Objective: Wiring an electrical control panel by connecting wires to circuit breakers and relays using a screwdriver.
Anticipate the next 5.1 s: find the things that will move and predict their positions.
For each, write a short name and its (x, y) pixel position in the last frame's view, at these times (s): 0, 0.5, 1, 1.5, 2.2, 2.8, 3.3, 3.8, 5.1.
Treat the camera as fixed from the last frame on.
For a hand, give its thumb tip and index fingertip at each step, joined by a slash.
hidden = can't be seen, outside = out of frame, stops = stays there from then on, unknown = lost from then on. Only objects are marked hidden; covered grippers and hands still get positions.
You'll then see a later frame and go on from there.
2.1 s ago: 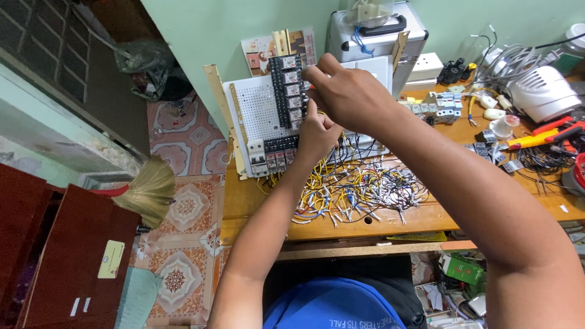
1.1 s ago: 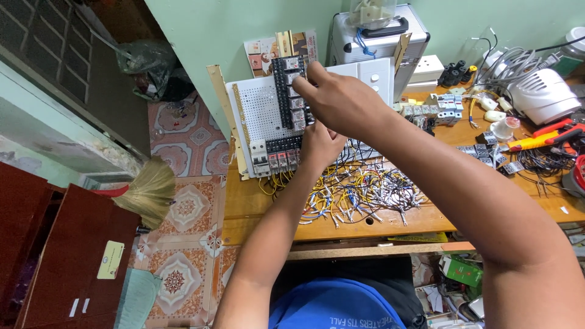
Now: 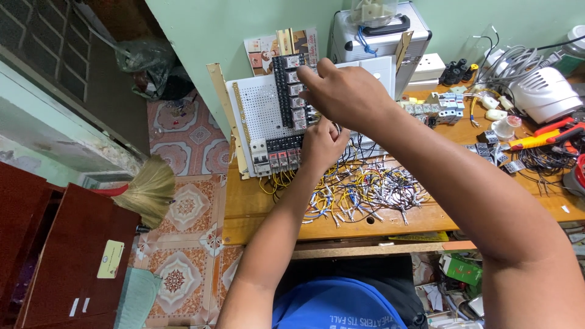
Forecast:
orange and blue screwdriver: hidden hidden hidden (307, 90) hidden hidden hidden (320, 85) hidden
left hand: (347, 129)/(337, 129) (348, 131)/(335, 142) (348, 132)/(335, 138) (350, 131)/(336, 137) (347, 133)/(334, 141) (351, 134)/(335, 138) (352, 136)/(336, 142) (353, 134)/(337, 108) (350, 136)/(337, 136)
right hand: (302, 93)/(313, 78) (319, 90)/(310, 81) (311, 88)/(315, 84) (297, 94)/(319, 83) (306, 94)/(315, 85) (304, 89)/(317, 84) (307, 99)/(318, 92) (316, 84)/(331, 81) (307, 91)/(310, 85)

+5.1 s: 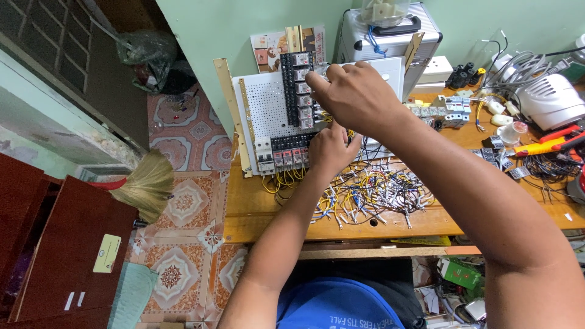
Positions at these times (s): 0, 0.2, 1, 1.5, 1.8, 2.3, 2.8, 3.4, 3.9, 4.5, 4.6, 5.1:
orange and blue screwdriver: hidden hidden hidden hidden hidden hidden hidden (333, 85) (466, 203) (463, 282) (463, 294) (427, 292)
left hand: (357, 136)/(344, 136) (360, 135)/(344, 136) (359, 136)/(343, 140) (360, 137)/(343, 139) (360, 137)/(343, 144) (359, 137)/(342, 149) (360, 137)/(343, 140) (360, 136)/(338, 99) (353, 125)/(339, 96) (331, 78)/(337, 76) (344, 79)/(333, 88) (339, 63)/(333, 61)
right hand: (316, 89)/(320, 83) (319, 91)/(316, 83) (324, 91)/(314, 85) (317, 88)/(317, 80) (317, 89)/(314, 82) (315, 87)/(311, 79) (321, 86)/(322, 82) (344, 87)/(340, 86) (486, 169)/(467, 166) (448, 276)/(448, 270) (461, 278)/(460, 286) (420, 267)/(409, 263)

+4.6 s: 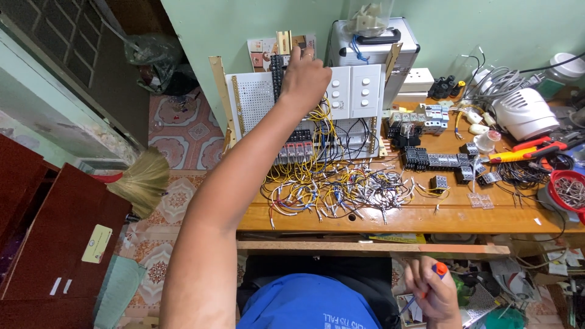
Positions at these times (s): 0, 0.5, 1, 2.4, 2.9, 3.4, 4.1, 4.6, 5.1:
orange and blue screwdriver: (428, 287) (401, 289) (388, 282) (384, 276) (429, 244) (338, 98) (316, 82) (309, 82) hidden
left hand: (327, 83)/(317, 90) (322, 68)/(318, 65) (324, 61)/(323, 71) (327, 188)/(335, 167) (321, 203)/(325, 189) (323, 203)/(323, 196) stops
right hand: (427, 271)/(427, 280) (395, 265)/(385, 261) (381, 260)/(372, 260) (368, 274)/(378, 287) (402, 258)/(416, 245) (328, 97)/(339, 88) (300, 83)/(308, 77) (293, 82)/(308, 70) (295, 84)/(305, 71)

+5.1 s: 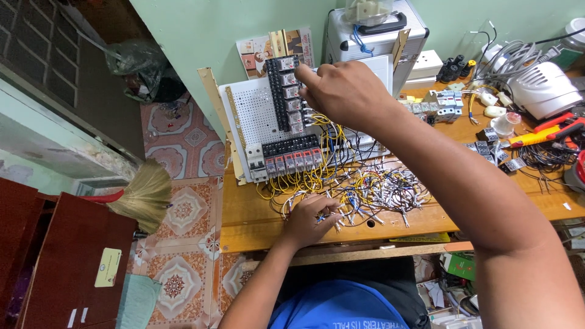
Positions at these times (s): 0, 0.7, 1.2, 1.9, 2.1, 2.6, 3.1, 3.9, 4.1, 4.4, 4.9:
orange and blue screwdriver: hidden hidden hidden hidden hidden hidden (355, 104) (376, 118) (372, 119) (368, 123) (357, 120)
left hand: (340, 215)/(338, 209) (339, 216)/(338, 210) (339, 215)/(339, 209) (339, 216)/(339, 208) (339, 216)/(338, 208) (339, 217)/(339, 208) (319, 161)/(316, 152) (306, 75)/(307, 79) (309, 75)/(309, 77) (317, 76)/(313, 76) (314, 75)/(312, 79)
right hand: (300, 92)/(308, 75) (307, 90)/(309, 84) (299, 88)/(305, 80) (306, 95)/(305, 83) (311, 103)/(302, 82) (314, 99)/(307, 90) (365, 98)/(365, 95) (386, 106)/(384, 105) (383, 108)/(379, 105) (375, 113)/(371, 109) (363, 114)/(360, 112)

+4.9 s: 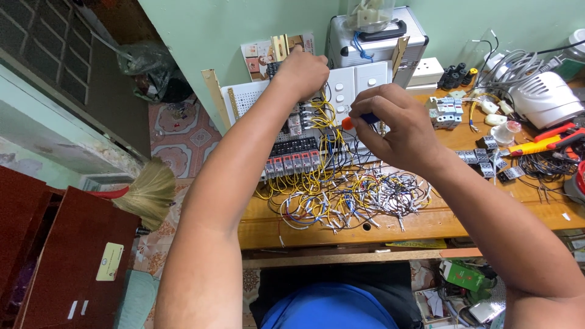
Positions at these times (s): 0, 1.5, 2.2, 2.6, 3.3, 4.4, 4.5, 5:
orange and blue screwdriver: (350, 122) (312, 100) hidden hidden hidden hidden (318, 99) hidden
right hand: (356, 117)/(354, 114) (316, 116)/(313, 109) (313, 108)/(308, 92) (314, 106)/(312, 98) (315, 108)/(311, 95) (302, 116)/(305, 95) (322, 111)/(302, 96) (310, 108)/(315, 97)

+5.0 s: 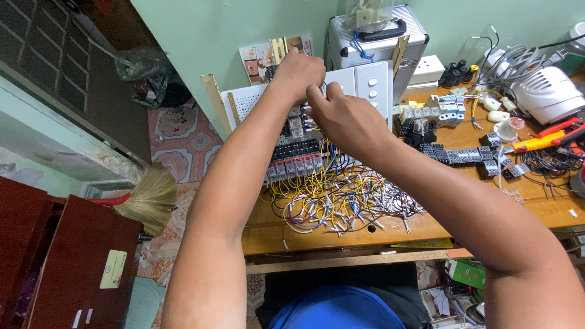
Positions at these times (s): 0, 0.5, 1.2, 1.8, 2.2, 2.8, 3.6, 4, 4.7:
orange and blue screwdriver: hidden hidden hidden (311, 104) (315, 101) (423, 160) (446, 190) stops
short yellow wire with white ends: hidden hidden hidden hidden hidden hidden (337, 183) (340, 187) (340, 244)
left hand: (312, 79)/(309, 88) (319, 82)/(312, 88) (314, 79)/(311, 86) (315, 79)/(310, 87) (315, 79)/(312, 86) (332, 106)/(334, 97) (339, 187)/(334, 172) (343, 187)/(337, 177) (347, 254)/(350, 235)
right hand: (311, 111)/(317, 100) (318, 113)/(316, 100) (313, 111)/(318, 99) (310, 106)/(323, 100) (314, 110)/(326, 96) (447, 173)/(453, 161) (473, 196)/(470, 191) stops

